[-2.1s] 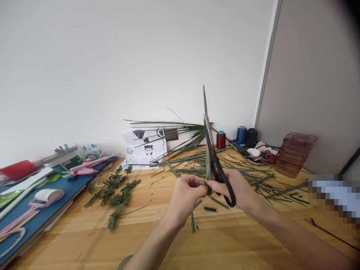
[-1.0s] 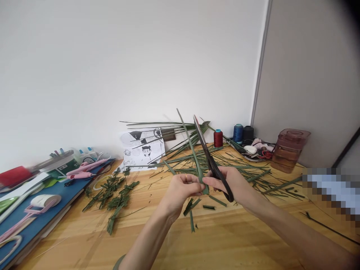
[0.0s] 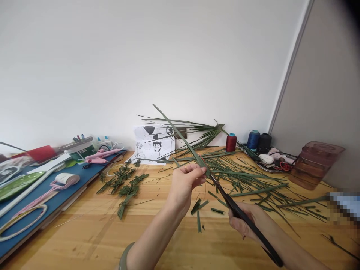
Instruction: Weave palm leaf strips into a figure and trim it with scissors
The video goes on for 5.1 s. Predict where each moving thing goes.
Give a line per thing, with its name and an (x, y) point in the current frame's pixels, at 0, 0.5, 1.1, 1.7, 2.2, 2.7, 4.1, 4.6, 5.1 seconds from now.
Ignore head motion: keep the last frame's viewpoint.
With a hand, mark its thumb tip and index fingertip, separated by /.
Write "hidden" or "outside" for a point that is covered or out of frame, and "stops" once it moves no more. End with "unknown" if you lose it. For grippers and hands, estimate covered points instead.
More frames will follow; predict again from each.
black-handled scissors: (232, 205) (231, 204) (232, 204) (243, 192) (255, 196) (276, 202) stops
long folded green palm leaf strip: (185, 142) (183, 141) (181, 139) (191, 146) (225, 152) (222, 168) hidden (215, 175) (224, 161)
left hand: (207, 168)/(204, 175) (207, 169)/(204, 172) (207, 169)/(202, 173) (204, 169)/(202, 169) (229, 191)/(223, 195) (223, 198)/(217, 201) unknown
right hand: (224, 216)/(238, 224) (227, 218)/(244, 226) (227, 223)/(244, 229) (255, 204)/(256, 204) (223, 190)/(221, 196) (227, 187)/(226, 193) (270, 141)/(269, 139) (220, 180)/(216, 185) (219, 182)/(218, 183)

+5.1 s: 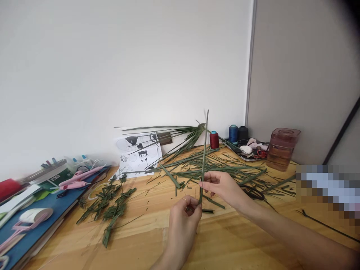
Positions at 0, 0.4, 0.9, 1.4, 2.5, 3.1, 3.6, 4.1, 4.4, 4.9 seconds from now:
black-handled scissors: (250, 192) (250, 192) (250, 192) (250, 192) (250, 192) (250, 192) (250, 192) (250, 192) (250, 192) (232, 192)
long folded green palm leaf strip: (204, 161) (205, 163) (207, 166) (201, 179) (212, 169) (210, 173) (207, 170) (211, 168) (203, 172) (171, 180)
left hand: (202, 204)/(201, 211) (204, 207)/(204, 212) (204, 208)/(204, 213) (199, 181)/(201, 178) (209, 193)/(213, 199) (204, 201)/(210, 203) (203, 193)/(210, 193) (205, 195)/(212, 198) (209, 200)/(210, 199) (203, 192)/(201, 192)
right hand: (201, 183)/(201, 184) (204, 186)/(199, 187) (205, 174)/(205, 169) (202, 178)/(200, 182) (216, 156)/(215, 154) (234, 138)/(226, 139) (207, 179)/(204, 181) (207, 175)/(206, 173) (207, 171)/(203, 169) (244, 198)/(241, 193)

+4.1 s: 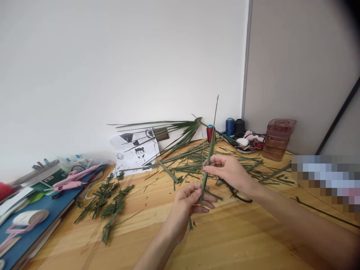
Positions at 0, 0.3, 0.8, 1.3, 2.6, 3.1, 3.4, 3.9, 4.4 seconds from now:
black-handled scissors: (237, 194) (237, 194) (229, 184) (228, 181) (210, 197) (215, 187) (218, 183) (221, 178) hidden
long folded green palm leaf strip: (208, 161) (200, 166) (168, 175) (160, 173) (157, 178) (153, 173) (149, 166) (171, 158) (198, 162)
left hand: (202, 188)/(210, 191) (207, 193)/(208, 192) (200, 185)/(198, 185) (191, 179)/(191, 181) (189, 173)/(190, 174) (191, 173)/(191, 173) (190, 173)/(189, 175) (195, 179)/(196, 181) (207, 192)/(214, 196)
right hand: (204, 168)/(204, 167) (204, 164)/(200, 163) (241, 189)/(239, 185) (235, 190)/(225, 176) (218, 214)/(208, 195) unknown

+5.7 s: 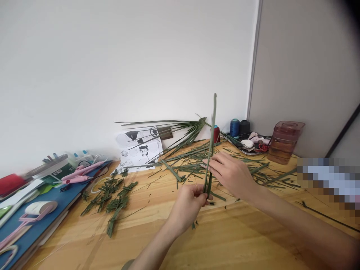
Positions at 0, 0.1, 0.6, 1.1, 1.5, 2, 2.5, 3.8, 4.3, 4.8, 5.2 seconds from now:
long folded green palm leaf strip: (210, 154) (212, 154) (223, 140) (222, 150) (206, 177) (206, 168) (208, 171) (210, 170) (213, 167) (209, 168) (203, 166)
left hand: (209, 196)/(216, 199) (212, 195)/(219, 196) (205, 184)/(217, 191) (219, 200)/(228, 198) (221, 201)/(214, 202) (212, 191)/(207, 195) (211, 190)/(205, 194) (209, 188)/(204, 192) (212, 194)/(209, 193) (209, 188)/(205, 190) (209, 188)/(205, 191)
right hand: (212, 166)/(207, 165) (213, 165)/(208, 165) (223, 160)/(216, 155) (226, 163)/(217, 156) (221, 163)/(212, 155) (205, 173)/(205, 171) (204, 177)/(206, 177) (206, 176)/(204, 176) (207, 177)/(206, 177) (213, 156)/(213, 156) (230, 139)/(230, 133)

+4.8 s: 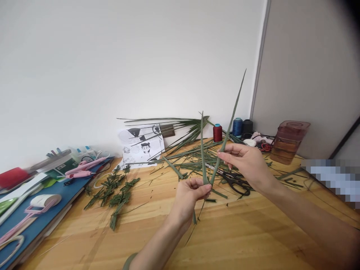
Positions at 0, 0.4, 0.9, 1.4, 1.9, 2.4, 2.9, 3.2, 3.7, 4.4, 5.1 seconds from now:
long folded green palm leaf strip: (213, 165) (207, 164) (215, 145) (215, 140) (206, 155) (211, 161) (207, 173) (206, 172) (207, 173) (205, 172) (191, 162)
left hand: (213, 185)/(209, 187) (213, 185)/(209, 188) (211, 186)/(210, 190) (209, 184)/(208, 187) (208, 185)/(208, 189) (209, 188)/(205, 191) (211, 190)/(208, 190) (210, 186)/(206, 187) (210, 188)/(205, 189) (208, 182)/(204, 176) (195, 171)/(190, 162)
right hand: (218, 153)/(218, 153) (235, 137)/(234, 131) (220, 150)/(220, 163) (215, 150)/(208, 150) (226, 171)/(220, 174) unknown

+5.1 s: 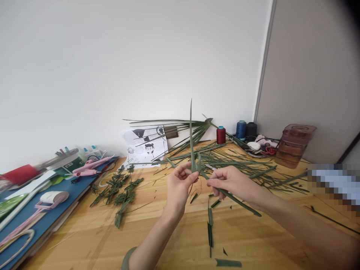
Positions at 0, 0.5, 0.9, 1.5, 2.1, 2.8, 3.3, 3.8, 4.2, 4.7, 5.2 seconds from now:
long folded green palm leaf strip: (196, 164) (189, 166) (202, 167) (201, 169) (204, 168) (204, 171) (199, 169) (215, 188) (216, 189) (210, 173) (202, 164)
left hand: (199, 172)/(195, 163) (189, 166)/(179, 165) (205, 177)/(197, 167) (206, 179)/(205, 178) (209, 180)/(206, 181) (211, 181)/(209, 182) (205, 177)/(202, 181) (221, 197)/(216, 199) (220, 199)/(215, 201) (210, 181)/(206, 184) (187, 166)/(188, 166)
right hand: (207, 181)/(213, 190) (230, 192)/(235, 199) (206, 175)/(204, 181) (207, 178)/(209, 184) (214, 179)/(214, 186) (214, 182)/(216, 188) (236, 171)/(230, 162) (234, 159)/(221, 155) (229, 156)/(229, 155) (220, 136)/(220, 145) (212, 163)/(210, 159)

